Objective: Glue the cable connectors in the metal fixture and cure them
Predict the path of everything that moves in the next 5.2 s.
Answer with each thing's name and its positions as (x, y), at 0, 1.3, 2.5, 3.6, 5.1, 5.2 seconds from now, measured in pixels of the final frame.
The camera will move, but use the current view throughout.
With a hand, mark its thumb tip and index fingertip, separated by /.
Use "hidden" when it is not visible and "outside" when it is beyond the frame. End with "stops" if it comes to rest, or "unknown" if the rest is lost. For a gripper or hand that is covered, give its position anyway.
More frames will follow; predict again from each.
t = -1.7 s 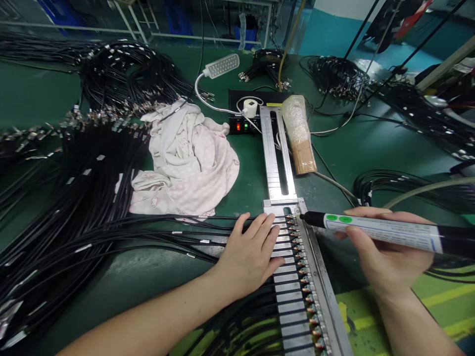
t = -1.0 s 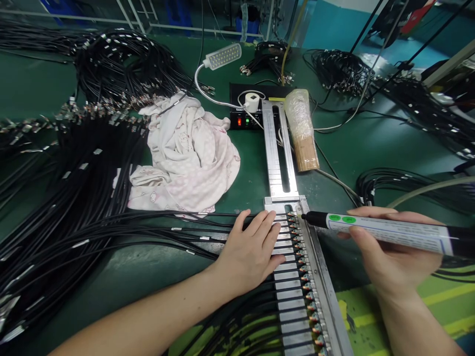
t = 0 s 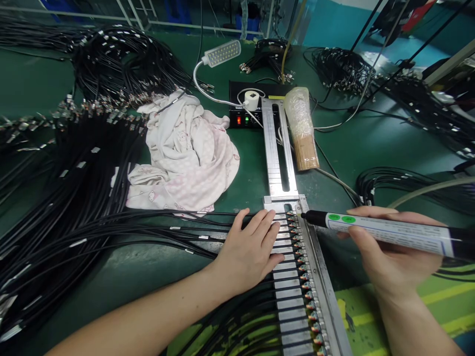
black and white glue dispenser pen: (391, 232) (396, 237) (397, 239) (407, 244) (403, 243) (413, 246)
right hand: (343, 229)/(394, 216) (346, 233)/(399, 219) (348, 234)/(404, 220) (350, 236)/(407, 226) (350, 237)/(405, 225) (357, 237)/(416, 229)

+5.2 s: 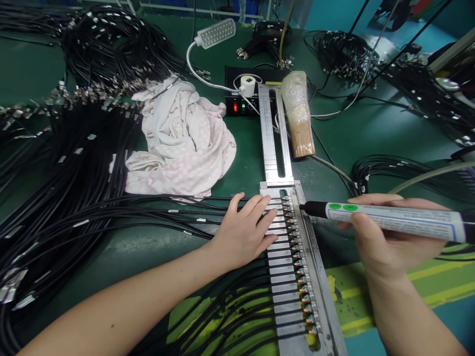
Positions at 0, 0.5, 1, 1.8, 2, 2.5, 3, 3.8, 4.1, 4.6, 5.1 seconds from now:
black and white glue dispenser pen: (396, 220) (426, 250) (400, 235) (402, 239) (402, 239) (404, 236) (422, 252) (407, 246) (408, 247) (408, 249) (440, 262)
right hand: (347, 215)/(400, 203) (360, 234)/(430, 231) (342, 226)/(398, 221) (345, 229)/(400, 222) (346, 230)/(401, 223) (346, 227)/(405, 220) (361, 239)/(424, 235) (351, 236)/(406, 232) (351, 238)/(404, 232) (352, 239)/(405, 233) (374, 240)/(472, 251)

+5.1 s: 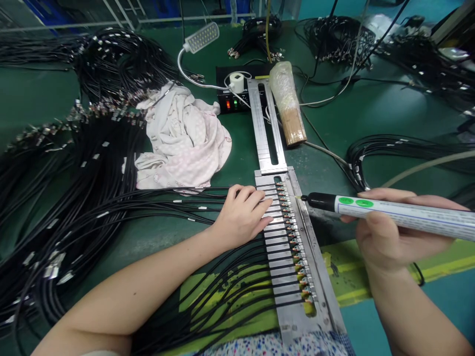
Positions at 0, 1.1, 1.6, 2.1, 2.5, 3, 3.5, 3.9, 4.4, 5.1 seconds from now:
black and white glue dispenser pen: (410, 217) (390, 214) (396, 215) (398, 219) (393, 219) (395, 220) (395, 220) (394, 220) (422, 228) (396, 224)
left hand: (271, 216)/(271, 202) (267, 214)/(268, 212) (266, 214)/(268, 212) (278, 226)/(271, 221) (277, 224)/(271, 221) (277, 224)/(271, 221) (277, 224)/(270, 222) (277, 223)/(270, 221) (277, 224)/(271, 221) (277, 231)/(272, 226)
right hand: (355, 207)/(433, 200) (341, 214)/(384, 201) (347, 211)/(399, 200) (346, 217)/(392, 205) (343, 217)/(386, 204) (344, 218)/(388, 205) (344, 218)/(389, 205) (343, 218)/(389, 204) (369, 218)/(426, 208) (344, 220)/(387, 208)

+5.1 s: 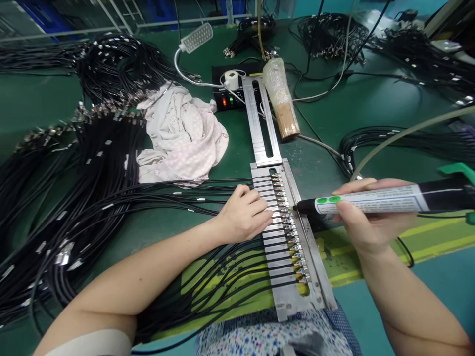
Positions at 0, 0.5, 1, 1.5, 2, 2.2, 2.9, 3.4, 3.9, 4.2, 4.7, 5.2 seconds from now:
black and white glue dispenser pen: (377, 201) (377, 202) (386, 201) (396, 222) (385, 219) (386, 219) (388, 221) (385, 219) (410, 221) (405, 225) (396, 225) (393, 225)
left hand: (272, 218)/(268, 214) (272, 218)/(267, 215) (272, 217)/(268, 215) (273, 218)/(267, 215) (272, 218)/(267, 216) (272, 218)/(267, 216) (272, 218)/(266, 215) (272, 218)/(267, 216) (273, 216)/(268, 214) (272, 250)/(270, 228) (286, 275)/(273, 236) (284, 270)/(273, 237)
right hand: (332, 202)/(368, 186) (332, 203)/(369, 187) (338, 200)/(379, 185) (347, 217)/(395, 205) (337, 215)/(380, 203) (338, 215)/(380, 204) (341, 216)/(384, 203) (339, 215)/(382, 202) (360, 214)/(407, 204) (355, 220)/(401, 210) (346, 221)/(390, 209) (344, 222)/(385, 211)

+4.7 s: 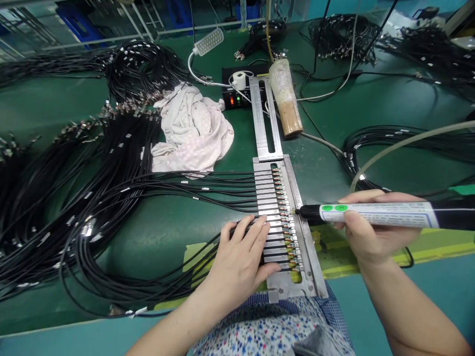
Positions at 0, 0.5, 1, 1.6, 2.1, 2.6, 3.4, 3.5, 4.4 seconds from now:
black and white glue dispenser pen: (384, 214) (382, 213) (383, 215) (383, 215) (393, 222) (387, 220) (385, 221) (385, 221) (390, 224)
left hand: (280, 261)/(270, 226) (278, 256)/(270, 227) (277, 253)/(270, 226) (275, 252)/(270, 227) (280, 256)/(270, 221) (280, 255)/(270, 221) unknown
right hand: (338, 211)/(379, 198) (337, 212)/(375, 199) (338, 213)/(380, 200) (339, 214)/(379, 199) (348, 218)/(390, 206) (341, 216)/(382, 204) (342, 217)/(378, 205) (342, 217)/(378, 205) (345, 221)/(382, 208)

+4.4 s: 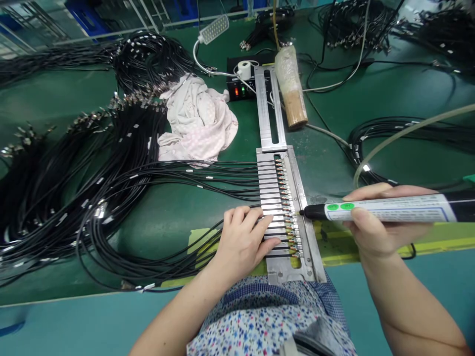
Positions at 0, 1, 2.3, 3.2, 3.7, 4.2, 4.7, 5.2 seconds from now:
black and white glue dispenser pen: (393, 210) (390, 210) (396, 213) (391, 213) (391, 212) (412, 212) (406, 228) (402, 227)
left hand: (276, 236)/(271, 218) (276, 236)/(273, 218) (280, 242)/(275, 226) (280, 241)/(274, 224) (280, 241)/(275, 223) (279, 241)/(275, 227) (282, 244)/(278, 231) (282, 243)/(277, 232)
right hand: (347, 208)/(385, 194) (346, 208)/(383, 195) (353, 208)/(389, 197) (348, 210)/(385, 197) (348, 208)/(383, 196) (369, 210)/(406, 197) (362, 222)/(398, 211) (357, 220)/(392, 212)

